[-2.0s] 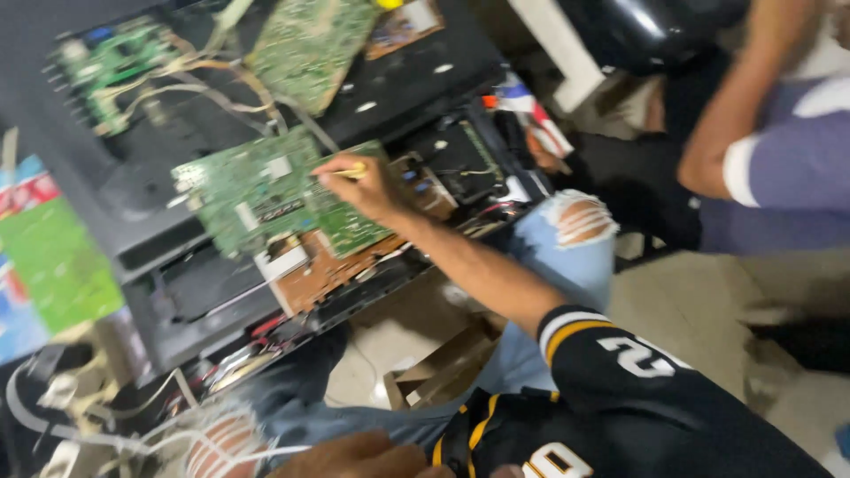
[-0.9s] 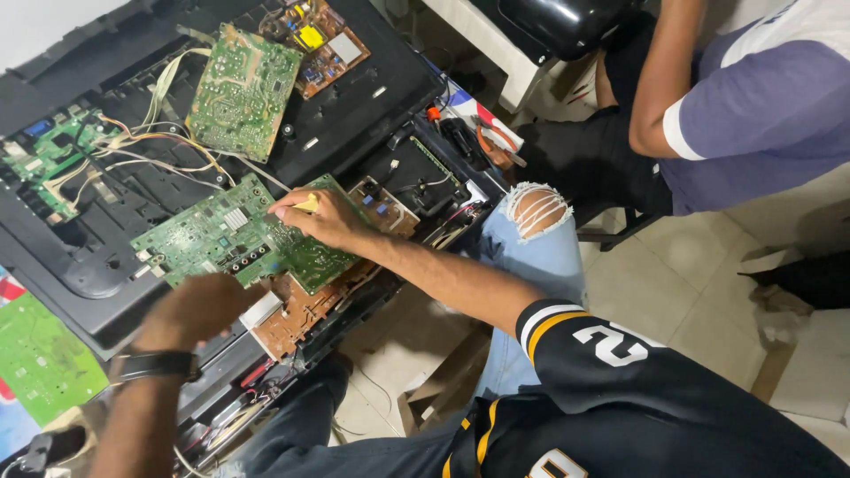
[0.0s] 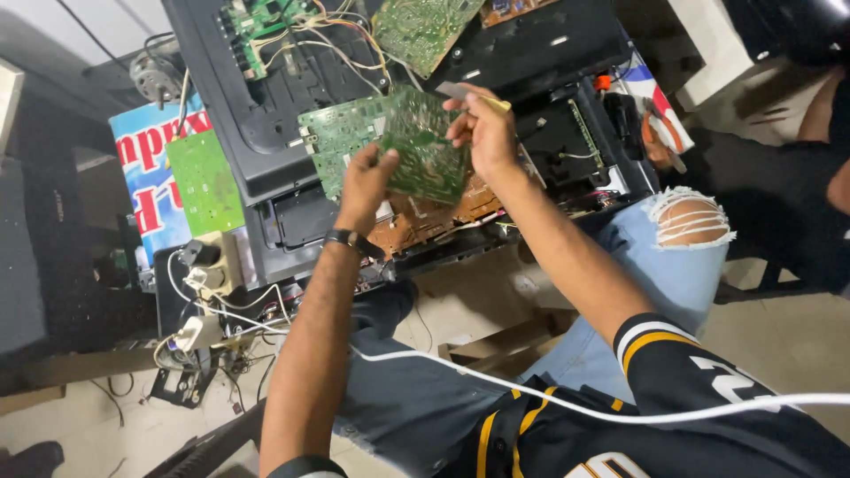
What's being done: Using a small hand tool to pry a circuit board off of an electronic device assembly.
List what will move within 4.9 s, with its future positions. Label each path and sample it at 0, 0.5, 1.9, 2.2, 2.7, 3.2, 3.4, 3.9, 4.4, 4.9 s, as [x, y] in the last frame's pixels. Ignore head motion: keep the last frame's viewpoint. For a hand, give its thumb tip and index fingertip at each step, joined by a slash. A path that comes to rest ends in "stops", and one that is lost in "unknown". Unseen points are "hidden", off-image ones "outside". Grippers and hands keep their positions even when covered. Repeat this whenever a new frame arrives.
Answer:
square green circuit board: [424, 146] [379, 114] [379, 117] [380, 117] [380, 117] [379, 118] [380, 117] [394, 146] [399, 163] [400, 164]
yellow-handled blade tool: [478, 98] [469, 109] [457, 121] [448, 122] [446, 124] [447, 124] [450, 126] [456, 124] [424, 117] [412, 118]
left hand: [394, 152]/[395, 155] [349, 139]/[350, 135] [356, 141]/[350, 134] [355, 141]/[349, 134] [355, 140]/[349, 134] [355, 141]/[350, 136] [349, 137]/[350, 135] [353, 144]/[356, 144] [368, 147]/[371, 145] [370, 143]/[372, 130]
right hand: [472, 93]/[459, 84] [471, 103]/[456, 98] [444, 118]/[440, 114] [465, 104]/[441, 114] [446, 125]/[446, 108] [441, 127]/[439, 117] [447, 117]/[438, 109] [452, 116]/[446, 101] [414, 113]/[417, 120] [397, 112]/[407, 123]

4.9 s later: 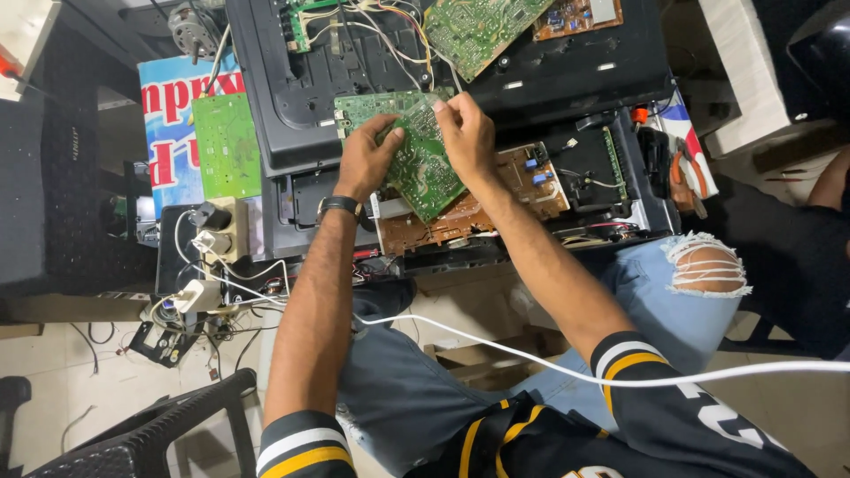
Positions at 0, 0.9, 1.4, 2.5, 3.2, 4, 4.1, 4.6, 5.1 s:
yellow-handled blade tool: [449, 113] [440, 112] [439, 110] [473, 129] [468, 137] [488, 117] [485, 121] [461, 113] [463, 113]
right hand: [436, 104]/[443, 117] [428, 111]/[439, 120] [429, 111]/[439, 119] [468, 107]/[474, 85] [457, 109]/[463, 100] [483, 95]/[455, 104] [466, 102]/[452, 107] [440, 102]/[443, 91] [445, 104]/[452, 85]

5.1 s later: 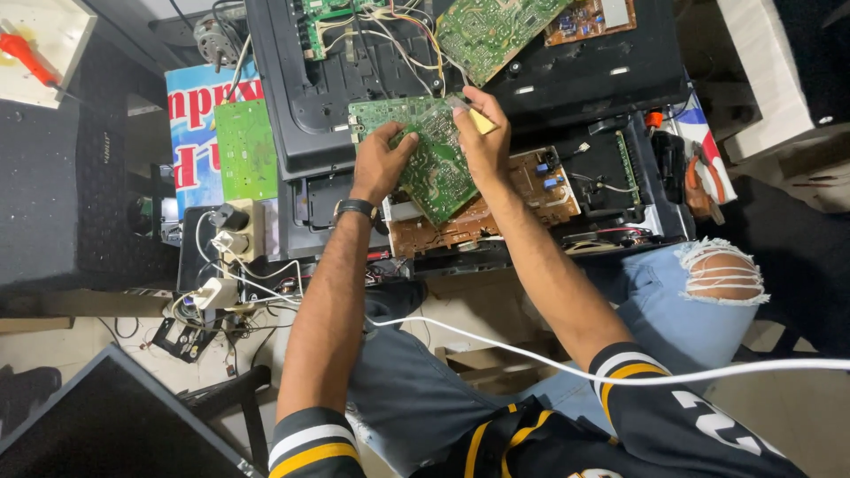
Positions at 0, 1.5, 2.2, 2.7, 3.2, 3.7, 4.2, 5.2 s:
yellow-handled blade tool: [474, 117] [468, 127] [468, 130] [461, 132] [462, 130] [469, 127] stops
right hand: [456, 108]/[463, 89] [447, 121]/[444, 111] [448, 123]/[444, 113] [437, 126]/[434, 119] [442, 123]/[437, 116] [452, 118]/[450, 110] [464, 111]/[462, 104] [459, 117]/[456, 110]

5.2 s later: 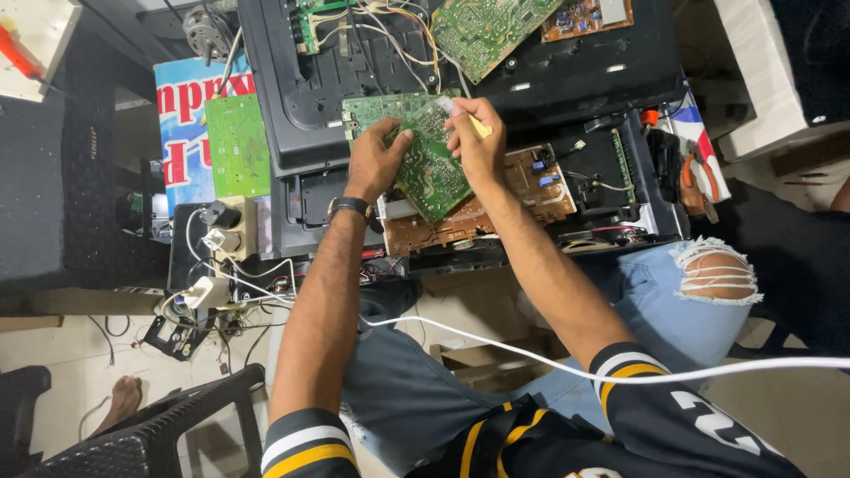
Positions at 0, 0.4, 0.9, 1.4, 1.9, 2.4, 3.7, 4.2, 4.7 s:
square green circuit board: [430, 158] [430, 157] [431, 157] [430, 156] [429, 157] [427, 160] [431, 147] [433, 127] [432, 127]
yellow-handled blade tool: [469, 119] [472, 117] [467, 122] [458, 127] [461, 125] [454, 128] [485, 120] [466, 133] [455, 137]
left hand: [412, 133]/[412, 129] [412, 133]/[411, 128] [412, 132]/[412, 127] [413, 132]/[411, 127] [412, 132]/[410, 127] [414, 131]/[412, 126] [404, 120]/[407, 120] [411, 128]/[408, 121] [428, 153]/[413, 141]
right hand: [455, 111]/[452, 103] [460, 106]/[456, 100] [450, 112]/[447, 105] [437, 120]/[434, 117] [444, 118]/[440, 110] [435, 122]/[432, 116] [471, 107]/[467, 100] [450, 118]/[450, 104] [440, 124]/[439, 111]

